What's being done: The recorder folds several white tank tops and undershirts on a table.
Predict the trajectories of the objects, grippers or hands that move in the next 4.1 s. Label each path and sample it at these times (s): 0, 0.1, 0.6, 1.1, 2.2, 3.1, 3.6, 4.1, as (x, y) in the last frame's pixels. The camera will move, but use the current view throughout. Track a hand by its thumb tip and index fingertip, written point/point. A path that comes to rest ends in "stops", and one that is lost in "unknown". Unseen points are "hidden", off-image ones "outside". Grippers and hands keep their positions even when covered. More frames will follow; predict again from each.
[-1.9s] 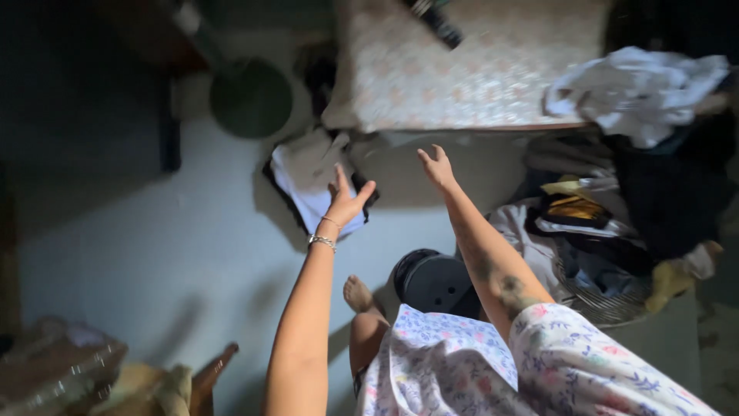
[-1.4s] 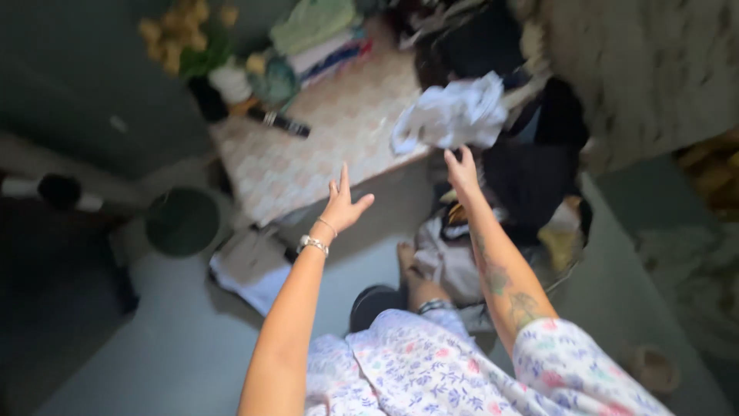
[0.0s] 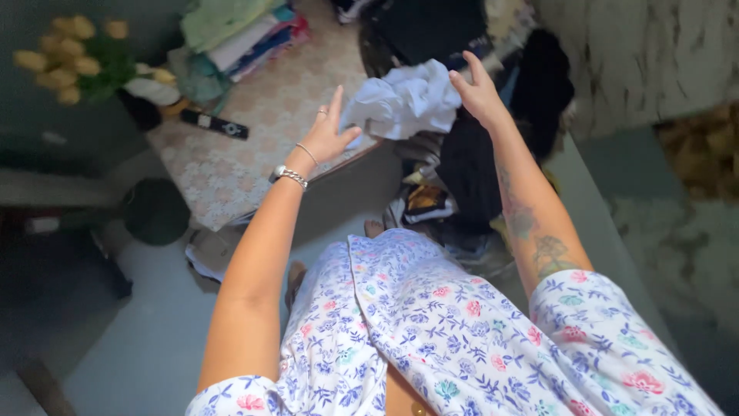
white tank top: (381, 106) (381, 106) (381, 106) (409, 102) (326, 111) (326, 111) (326, 111) (308, 122)
left hand: (360, 133)/(339, 86) (362, 133)/(347, 84) (373, 116)/(367, 71) (400, 106)/(400, 70) (320, 94)/(314, 57) (279, 115)/(268, 74) (279, 135)/(267, 94) (290, 152)/(293, 120)
right hand: (451, 75)/(466, 53) (459, 85)/(477, 62) (454, 96)/(476, 74) (417, 78)/(433, 52) (349, 69)/(360, 51) (268, 65)/(255, 24) (286, 101)/(275, 61) (324, 139)/(328, 101)

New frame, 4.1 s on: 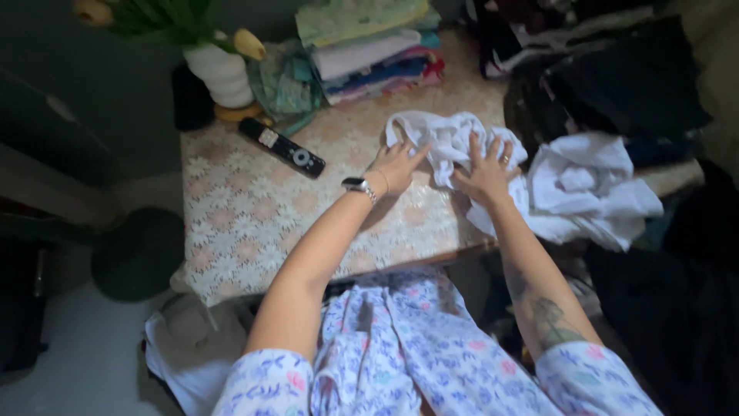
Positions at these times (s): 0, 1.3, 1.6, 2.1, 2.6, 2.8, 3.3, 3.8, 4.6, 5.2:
white tank top: (456, 144) (341, 129) (344, 123) (342, 115) (340, 122) (336, 120) (428, 113) (511, 88) (512, 87) (571, 50)
white rectangular cloth: (587, 176) (587, 176) (587, 176) (587, 176) (587, 176) (587, 176) (587, 176) (587, 176) (616, 145) (613, 142)
left hand: (409, 178)/(427, 143) (218, 117)/(174, 111) (223, 97)/(182, 101) (228, 97)/(187, 92) (233, 113)/(180, 104) (308, 121)/(272, 90) (370, 141)/(379, 109) (448, 122)/(441, 119) (414, 142)/(426, 112) (498, 80)/(475, 44)
right hand: (453, 175)/(475, 133) (333, 144)/(338, 110) (336, 144)/(342, 113) (336, 142)/(345, 112) (330, 152)/(338, 117) (342, 165)/(337, 117) (485, 133)/(489, 115) (518, 161)/(545, 122) (539, 159)/(540, 138) (560, 155)/(572, 128)

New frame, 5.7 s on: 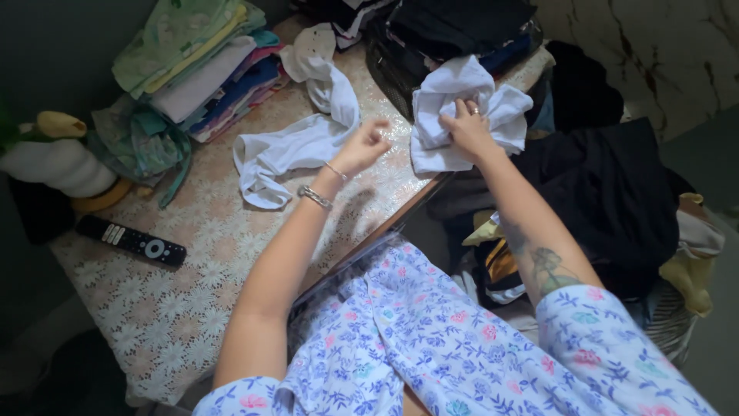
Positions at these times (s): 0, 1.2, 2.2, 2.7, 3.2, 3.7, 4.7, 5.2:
white rectangular cloth: (468, 102) (405, 120) (421, 125) (455, 99) (525, 103) (502, 56) (398, 132) (274, 137)
white rectangular cloth: hidden (356, 163) (379, 172) (400, 170) (384, 160) (382, 147) (378, 172) (294, 198)
left hand: (392, 144)/(387, 123) (317, 152)/(299, 139) (357, 182)/(348, 168) (371, 171)/(343, 163) (376, 107)/(383, 89) (376, 125)/(387, 99) (371, 101)/(372, 91) (265, 110)/(234, 78)
right hand: (451, 138)/(439, 120) (382, 200)/(368, 166) (390, 177)/(381, 140) (464, 97)/(473, 85) (547, 17)/(552, 32) outside (517, 122)/(510, 113) (327, 147)/(329, 113)

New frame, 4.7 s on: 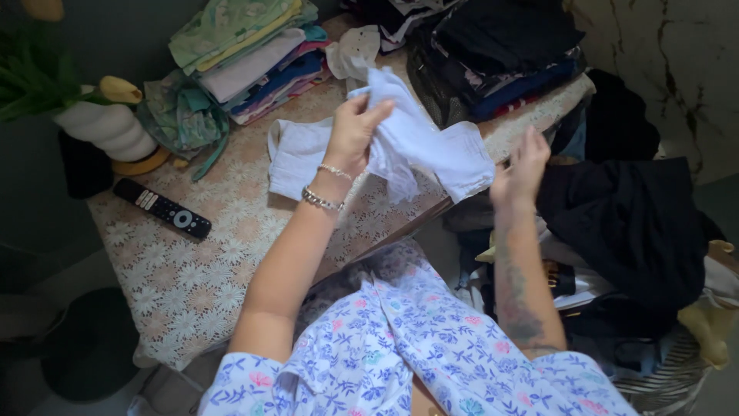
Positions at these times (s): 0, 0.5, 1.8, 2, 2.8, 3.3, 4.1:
white rectangular cloth: (413, 129) (293, 123) (153, 320) (136, 302) stops
white rectangular cloth: (390, 171) (307, 189) hidden hidden hidden hidden hidden
black remote control: (162, 208) (162, 208) (135, 215) (120, 211) (109, 170) stops
green and white stand fan: hidden hidden outside outside outside outside (8, 296)
left hand: (389, 101)/(391, 91) (287, 99)/(261, 67) (158, 296)/(115, 282) (135, 266)/(96, 247) (29, 314)/(8, 348) outside (9, 283)/outside
right hand: (533, 132)/(526, 124) (343, 143)/(348, 110) (185, 237)/(163, 209) (159, 234)/(134, 211) (61, 292)/(52, 292) (84, 237)/(78, 240) (113, 207)/(110, 208)

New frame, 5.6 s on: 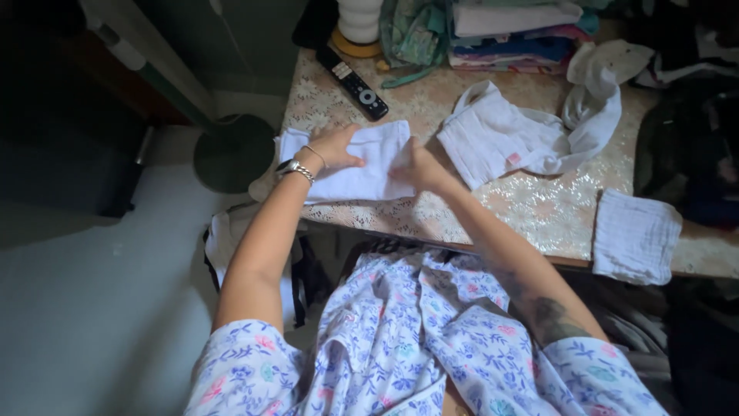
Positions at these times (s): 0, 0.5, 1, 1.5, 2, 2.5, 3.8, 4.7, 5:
white tank top: (583, 127) (583, 127) (583, 127) (583, 127) (583, 127) (583, 127) (583, 127) (583, 127) (512, 122)
white rectangular cloth: (352, 162) (318, 135) (313, 124) (325, 78) stops
white washcloth with pink tag: (487, 141) (487, 141) (487, 141) (465, 107) (471, 101) (483, 68) (488, 118) (314, 146) (308, 131)
black remote control: (351, 82) (354, 68) (360, 52) stops
left hand: (362, 165)/(359, 126) (334, 134)/(306, 103) (347, 125)/(340, 92) (396, 53)/(388, 31) (469, 124)/(480, 86) (474, 75)/(484, 65) (469, 115)/(483, 93) (335, 133)/(320, 105) (411, 115)/(407, 81)
right hand: (392, 172)/(412, 140) (379, 98)/(381, 75) (397, 72)/(393, 50) (482, 85)/(484, 64) (476, 138)/(511, 104) (481, 115)/(517, 90) (504, 134)/(505, 123) (347, 148)/(345, 126) (448, 126)/(460, 101)

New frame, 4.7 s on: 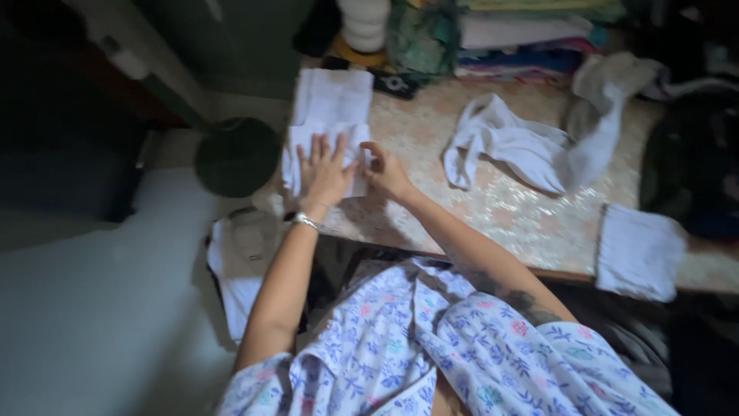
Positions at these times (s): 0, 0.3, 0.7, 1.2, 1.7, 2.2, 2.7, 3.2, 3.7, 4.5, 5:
white tank top: (554, 156) (554, 147) (579, 136) (601, 159) (520, 161) (520, 161) (520, 161) (538, 139) (573, 153) (554, 174) (607, 184)
white washcloth with pink tag: (327, 159) (320, 144) (320, 144) (320, 144) (320, 144) hidden hidden hidden hidden hidden hidden
white washcloth with red tag: (640, 253) (640, 253) (640, 253) (683, 249) (656, 154) (326, 143) (327, 138) (381, 124) stops
left hand: (352, 156)/(335, 125) (437, 139)/(434, 101) (514, 150)/(524, 136) (507, 133)/(519, 108) (552, 145)/(561, 125) (313, 143)/(294, 118) (356, 127)/(334, 87) (486, 158)/(501, 121) (511, 156)/(536, 147) (558, 152)/(561, 141) (614, 106)/(623, 103)
right hand: (364, 171)/(361, 145) (476, 149)/(491, 122) (548, 168)/(580, 143) (625, 216)/(653, 215) (669, 134)/(657, 110) (355, 142)/(364, 92) (372, 139)/(377, 100) (502, 165)/(514, 144) (534, 195)/(556, 157) (533, 212)/(552, 183) (590, 187)/(598, 177)

